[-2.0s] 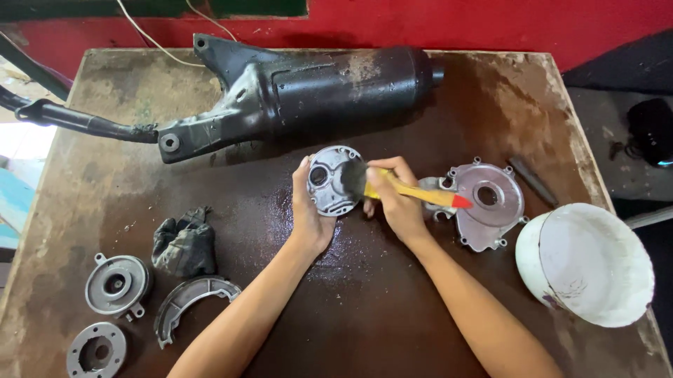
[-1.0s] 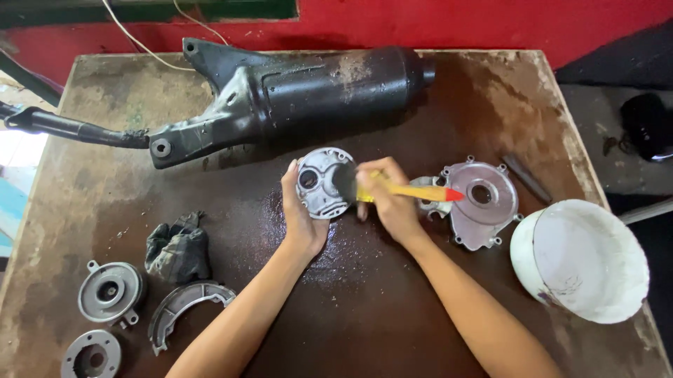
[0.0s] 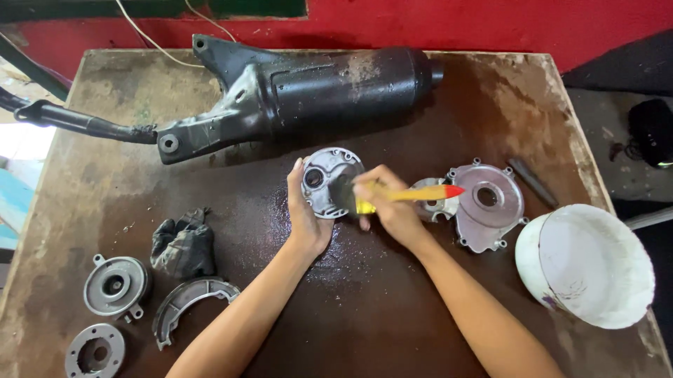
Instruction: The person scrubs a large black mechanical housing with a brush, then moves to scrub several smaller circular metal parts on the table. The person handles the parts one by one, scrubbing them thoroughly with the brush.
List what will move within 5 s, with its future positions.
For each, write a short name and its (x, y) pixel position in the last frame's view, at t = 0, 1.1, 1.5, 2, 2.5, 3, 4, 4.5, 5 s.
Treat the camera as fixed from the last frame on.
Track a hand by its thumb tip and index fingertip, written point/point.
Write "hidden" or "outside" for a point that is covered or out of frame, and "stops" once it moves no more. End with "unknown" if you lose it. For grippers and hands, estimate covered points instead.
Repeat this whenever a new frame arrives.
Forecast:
yellow paintbrush with red tip: (397, 195) (400, 195) (387, 208) (388, 204) (392, 198) (395, 195) (401, 194) (395, 194) (393, 198)

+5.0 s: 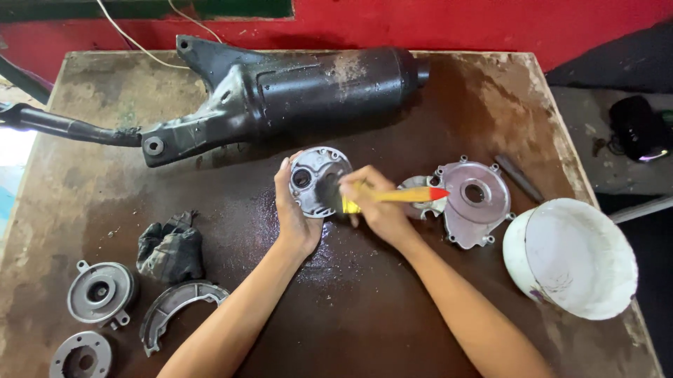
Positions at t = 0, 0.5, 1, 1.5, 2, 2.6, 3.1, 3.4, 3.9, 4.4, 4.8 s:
yellow paintbrush with red tip: (383, 196) (381, 196) (377, 201) (377, 201) (376, 207) (385, 192) (375, 203) (379, 196) (377, 203) (373, 211) (380, 198)
left hand: (284, 163)/(307, 154) (285, 164)/(307, 158) (287, 164)/(309, 159) (287, 162)/(308, 159) (288, 164)/(306, 158) (288, 162)/(311, 159) (289, 163)/(311, 159) (287, 164)/(309, 159) (288, 162)/(311, 158) (291, 164)/(314, 159) (299, 164)/(322, 160)

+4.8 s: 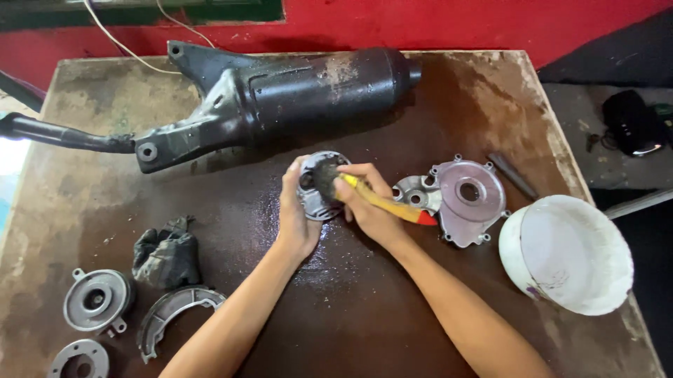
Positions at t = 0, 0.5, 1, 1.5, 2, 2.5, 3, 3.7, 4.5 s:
left hand: (293, 165)/(315, 162) (287, 164)/(309, 160) (282, 163)/(305, 159) (280, 163)/(302, 160) (279, 164)/(304, 160) (278, 165)/(300, 161) (275, 164)/(301, 159) (274, 163)/(299, 159) (276, 166)/(312, 161)
right hand: (331, 193)/(331, 182) (343, 182)/(341, 177) (344, 181)/(341, 180) (343, 184)/(340, 181) (343, 183)/(341, 181) (339, 190)/(339, 187) (337, 193)/(338, 188) (340, 189)/(345, 187) (347, 183)/(349, 179)

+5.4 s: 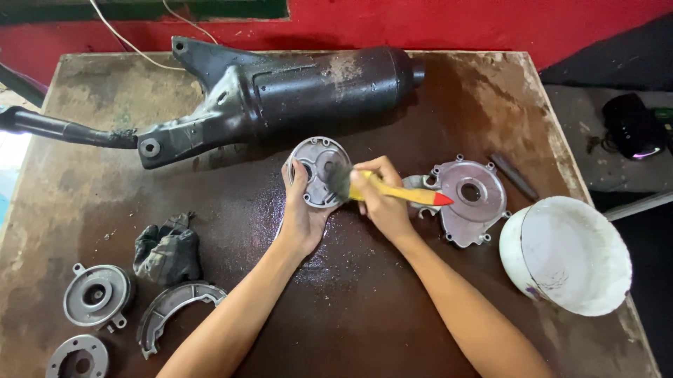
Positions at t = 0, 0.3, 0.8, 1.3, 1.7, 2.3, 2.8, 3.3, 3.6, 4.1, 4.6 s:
round silver metal cover with offset hole: (319, 172) (321, 176) (317, 175) (319, 178) (317, 178) (316, 177) (316, 177) (316, 177) (315, 179) (328, 178) (337, 181)
yellow paintbrush with red tip: (389, 190) (379, 200) (377, 199) (382, 197) stops
left hand: (291, 165)/(303, 158) (285, 163)/(311, 154) (275, 162)/(318, 154) (279, 161)/(318, 155) (278, 162)/(318, 156) (277, 162)/(313, 156) (277, 162)/(312, 155) (279, 162)/(313, 156) (279, 163)/(313, 155) (301, 165)/(326, 157) (312, 171)/(325, 160)

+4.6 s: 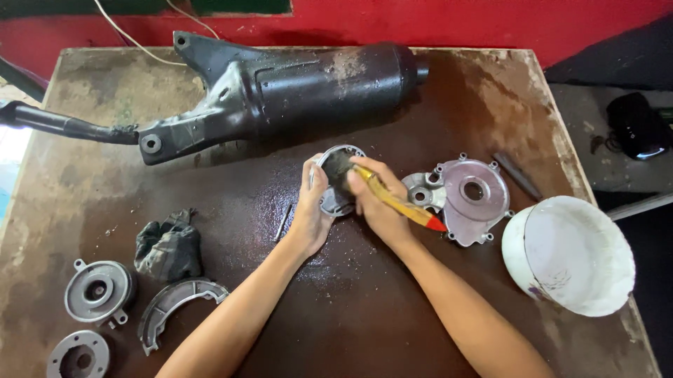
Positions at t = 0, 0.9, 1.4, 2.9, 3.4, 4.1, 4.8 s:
round silver metal cover with offset hole: (339, 181) (321, 179) stops
left hand: (314, 171)/(327, 160) (278, 164)/(325, 160) stops

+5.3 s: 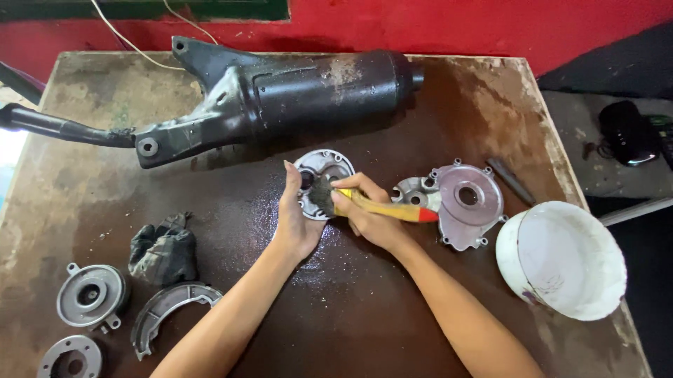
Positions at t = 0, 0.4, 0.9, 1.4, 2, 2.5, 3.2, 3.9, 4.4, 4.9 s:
round silver metal cover with offset hole: (323, 185) (331, 184) (321, 180) (316, 180) (316, 180) (318, 179) (316, 184) (315, 186) (302, 175) (306, 182)
yellow paintbrush with red tip: (373, 207) (379, 199) (382, 194) (378, 201) (381, 194) (384, 190) (374, 205) (375, 207) (407, 194) (378, 211)
left hand: (286, 164)/(325, 162) (298, 165)/(321, 161) (281, 163)/(320, 159) (272, 165)/(316, 158) (271, 167)/(318, 161) (272, 164)/(320, 160) (273, 165)/(317, 162) (272, 168)/(316, 160) (259, 173)/(271, 154) (316, 173)/(325, 153)
right hand: (341, 184)/(340, 181) (342, 189)/(340, 179) (347, 181)/(350, 177) (345, 185)/(346, 179) (345, 182)/(346, 177) (347, 180)/(347, 176) (341, 188)/(343, 184) (345, 188)/(346, 185) (378, 174)/(376, 170) (347, 194)/(346, 188)

